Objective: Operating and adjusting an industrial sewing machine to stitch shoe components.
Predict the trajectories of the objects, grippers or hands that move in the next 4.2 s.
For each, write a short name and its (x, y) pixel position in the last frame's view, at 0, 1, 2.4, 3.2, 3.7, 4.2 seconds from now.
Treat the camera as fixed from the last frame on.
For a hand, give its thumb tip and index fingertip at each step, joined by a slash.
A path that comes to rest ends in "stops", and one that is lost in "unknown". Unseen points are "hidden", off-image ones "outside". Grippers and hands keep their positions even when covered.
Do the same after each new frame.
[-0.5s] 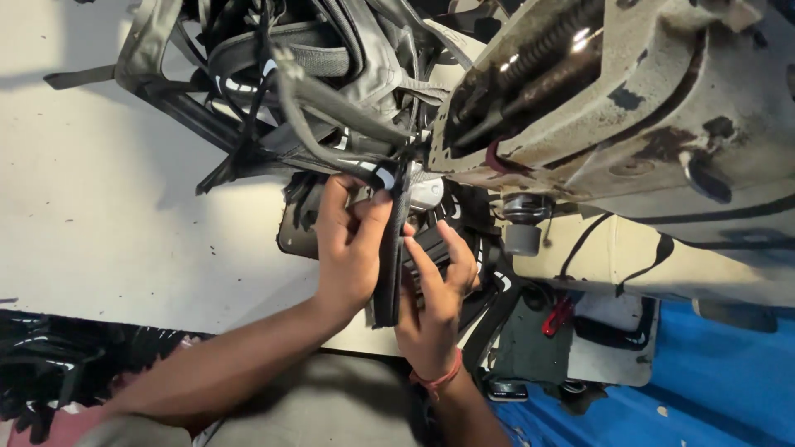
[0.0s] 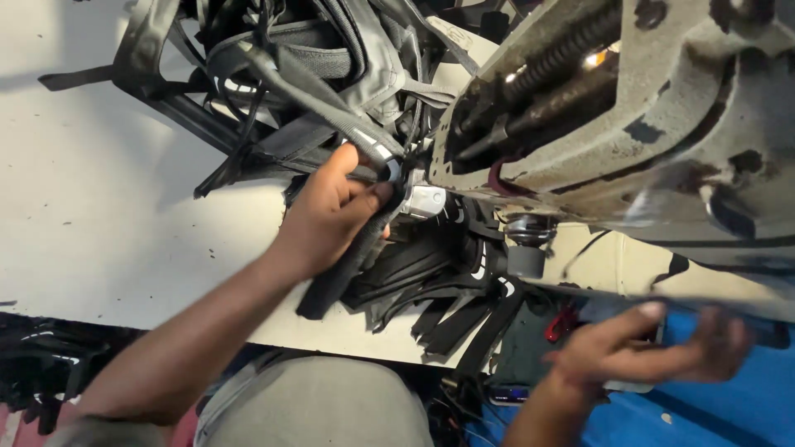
black and gray shoe strap with white logo: (389, 174) (389, 174) (403, 81) (391, 64) stops
black and gray shoe strap with white logo: hidden hidden hidden (444, 311) (391, 288) (387, 274)
left hand: (390, 190)/(385, 173) (387, 190)/(394, 164) (385, 188)/(392, 152) (362, 356)/(371, 333) (382, 242)/(378, 195) (383, 221)/(380, 181)
right hand: (647, 310)/(694, 306) (561, 307)/(588, 291) (396, 250)/(407, 210) (440, 300)/(457, 265) (416, 274)/(427, 230) (404, 247)/(411, 206)

